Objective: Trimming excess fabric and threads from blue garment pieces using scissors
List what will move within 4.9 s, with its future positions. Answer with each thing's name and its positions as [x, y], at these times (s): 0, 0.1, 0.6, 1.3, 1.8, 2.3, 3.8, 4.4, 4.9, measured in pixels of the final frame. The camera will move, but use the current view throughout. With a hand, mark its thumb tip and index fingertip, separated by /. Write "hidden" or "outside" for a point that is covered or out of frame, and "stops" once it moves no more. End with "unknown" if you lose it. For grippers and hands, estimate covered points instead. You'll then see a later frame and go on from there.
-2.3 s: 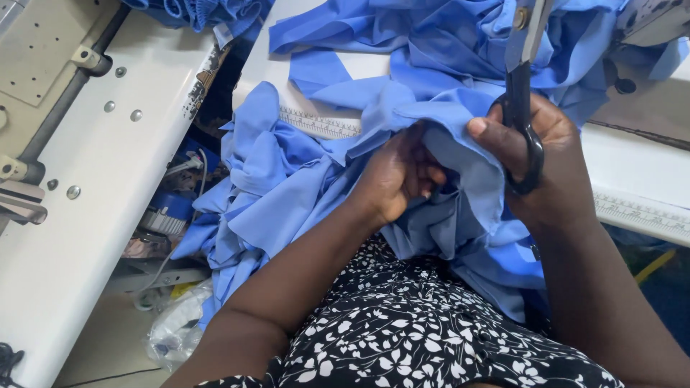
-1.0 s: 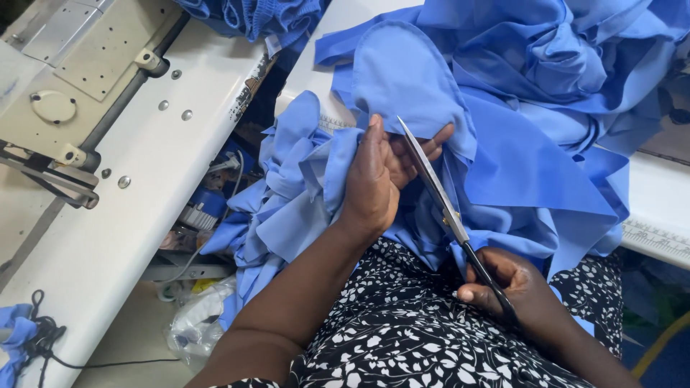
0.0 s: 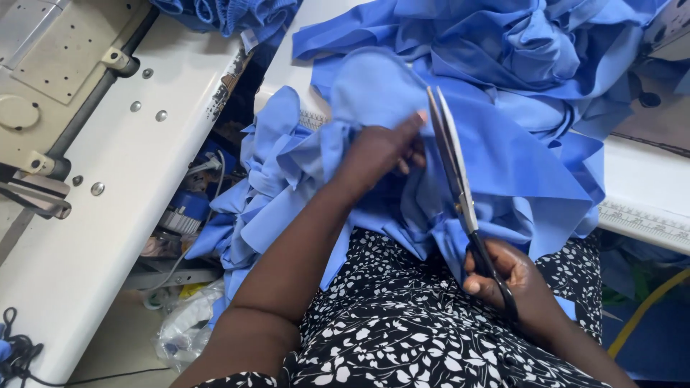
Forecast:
black-handled tailor scissors: [467, 210] [461, 218] [453, 216] [481, 210] [476, 214] [519, 194] [470, 199] [445, 229] [439, 222]
bunch of blue garment pieces: [431, 145] [432, 146] [432, 134] [433, 152] [432, 159] [403, 117] [394, 139] [400, 137] [402, 138]
left hand: [424, 114]/[422, 156] [390, 84]/[409, 97] [372, 95]/[427, 98] [430, 127]/[399, 150] [404, 131]/[405, 131] [383, 92]/[364, 71] [342, 111]/[350, 142] [330, 104]/[384, 86] [339, 115]/[404, 110]
right hand: [463, 281]/[468, 269] [460, 289]/[468, 277] [449, 281]/[466, 275] [465, 280]/[474, 260] [462, 288]/[472, 267] [490, 255]/[501, 249] [465, 261]/[478, 232] [451, 297]/[466, 288] [438, 283]/[462, 282]

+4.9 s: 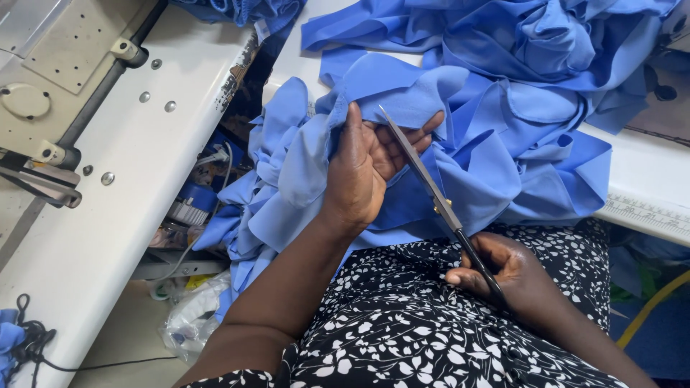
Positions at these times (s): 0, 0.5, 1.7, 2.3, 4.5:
black-handled tailor scissors: [448, 216] [477, 209] [457, 213] [486, 208] hidden
bunch of blue garment pieces: [415, 129] [392, 151] [418, 120] [417, 139] [299, 107]
heap of blue fabric: [534, 41] [534, 41] [534, 41] [534, 41] [557, 63]
left hand: [352, 105]/[417, 101] [438, 141]/[417, 125] [370, 99]/[419, 99] [401, 124]/[389, 143] [52, 58]/[95, 15]
right hand: [446, 276]/[471, 276] [472, 281]/[477, 265] [456, 277]/[474, 275] [472, 278]/[482, 262] [556, 91]/[531, 59]

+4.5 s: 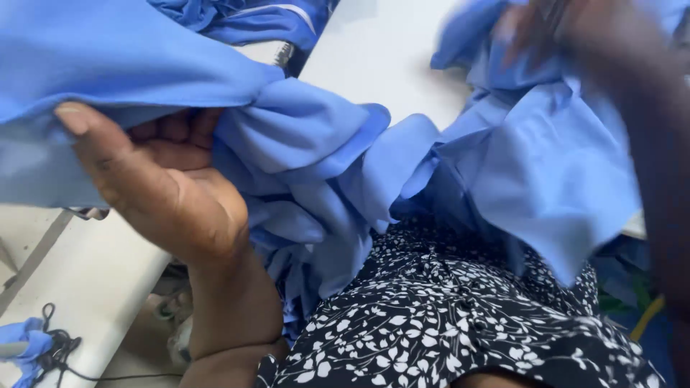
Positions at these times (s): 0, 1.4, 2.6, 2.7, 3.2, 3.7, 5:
black-handled tailor scissors: hidden hidden [446, 216] [445, 216] [444, 213] [460, 209] [449, 212]
bunch of blue garment pieces: [302, 129] [443, 167] [412, 135] [410, 136] [415, 137] [403, 153] [415, 127]
heap of blue fabric: [539, 75] [557, 56] stops
left hand: [69, 116]/[85, 52] [376, 118]/[369, 126] [354, 103]/[390, 102] [351, 104]/[393, 100] [356, 111]/[399, 107] [397, 130]/[380, 135] [362, 109]/[400, 105]
right hand: [533, 96]/[509, 67] [618, 211]/[582, 195] [458, 283]/[468, 271] [457, 282]/[470, 272] [452, 277]/[465, 268] [458, 271]/[466, 260] [457, 277]/[462, 265]

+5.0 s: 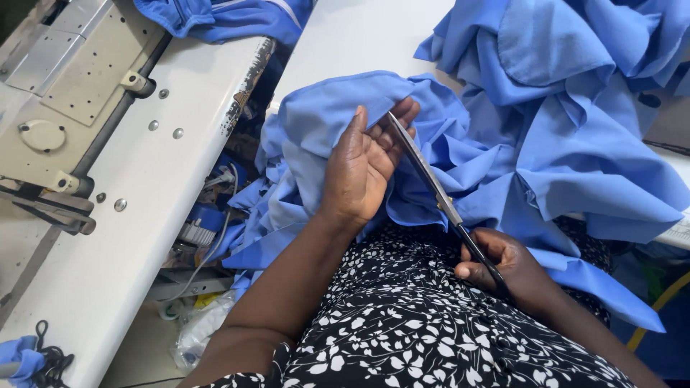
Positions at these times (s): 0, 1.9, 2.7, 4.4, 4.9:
black-handled tailor scissors: [448, 209] [616, 109] [434, 147] hidden hidden
bunch of blue garment pieces: [410, 124] [371, 157] [350, 164] [464, 180] [483, 182]
left hand: [361, 107]/[397, 104] [282, 72]/[299, 71] [222, 61]/[227, 121] [382, 149]/[372, 145] [437, 169]/[432, 207]
right hand: [454, 272]/[461, 262] [569, 185]/[572, 169] [435, 233]/[437, 218] unknown

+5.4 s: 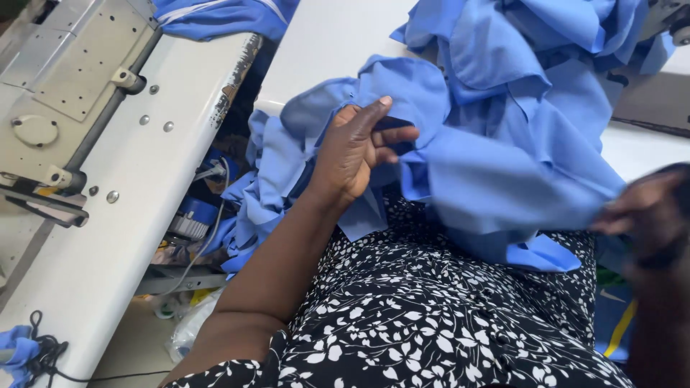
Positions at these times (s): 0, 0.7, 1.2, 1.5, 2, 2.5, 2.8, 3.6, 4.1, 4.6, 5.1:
black-handled tailor scissors: hidden [444, 206] [437, 202] [482, 168] [551, 131] [459, 207] [455, 198] [508, 176] [509, 129] [483, 93] [543, 144]
bunch of blue garment pieces: [442, 151] [414, 139] [408, 140] [416, 149] [453, 174] [428, 128] [430, 127] [422, 168] [379, 139] [387, 170] [431, 169]
left hand: [391, 97]/[378, 111] [349, 102]/[394, 106] [345, 106]/[380, 107] [361, 109]/[393, 128] [422, 126]/[427, 153] [364, 93]/[412, 83] [366, 100]/[417, 87] [404, 123]/[400, 135] [293, 77]/[331, 58] [329, 116]/[351, 137] [383, 111]/[384, 120]

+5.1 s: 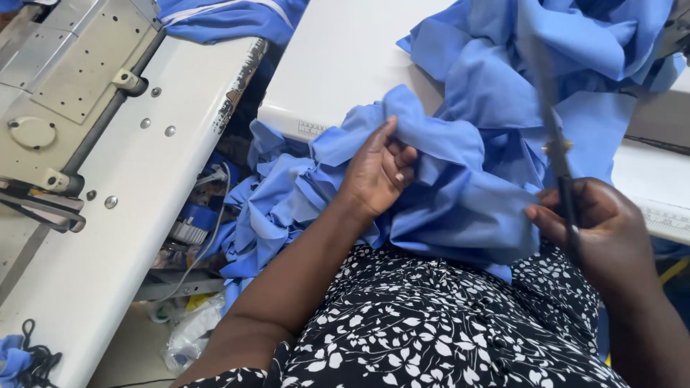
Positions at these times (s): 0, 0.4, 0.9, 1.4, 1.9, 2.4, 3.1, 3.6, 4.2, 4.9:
black-handled tailor scissors: [557, 156] [547, 182] [454, 206] [450, 205] [471, 203] [454, 202] [473, 196] [471, 109] [551, 141] [535, 170]
bunch of blue garment pieces: [442, 178] [427, 151] [419, 137] [418, 137] [412, 165] [425, 140] [407, 146] [381, 169] [440, 178] [453, 179]
left hand: [394, 119]/[394, 127] [377, 102]/[402, 104] [372, 104]/[406, 119] [362, 107]/[398, 106] [404, 125]/[402, 142] [382, 96]/[418, 95] [349, 99]/[381, 104] [320, 118]/[327, 146] [431, 165]/[419, 207] [452, 143]/[471, 186]
right hand: [529, 217]/[544, 203] [521, 259]/[508, 238] [456, 272]/[470, 264] [448, 265]/[467, 263] [467, 282]/[469, 252] [457, 272]/[466, 258] [463, 270]/[476, 241] [466, 171]/[478, 155] [507, 228]/[522, 212] [513, 243]/[523, 229]

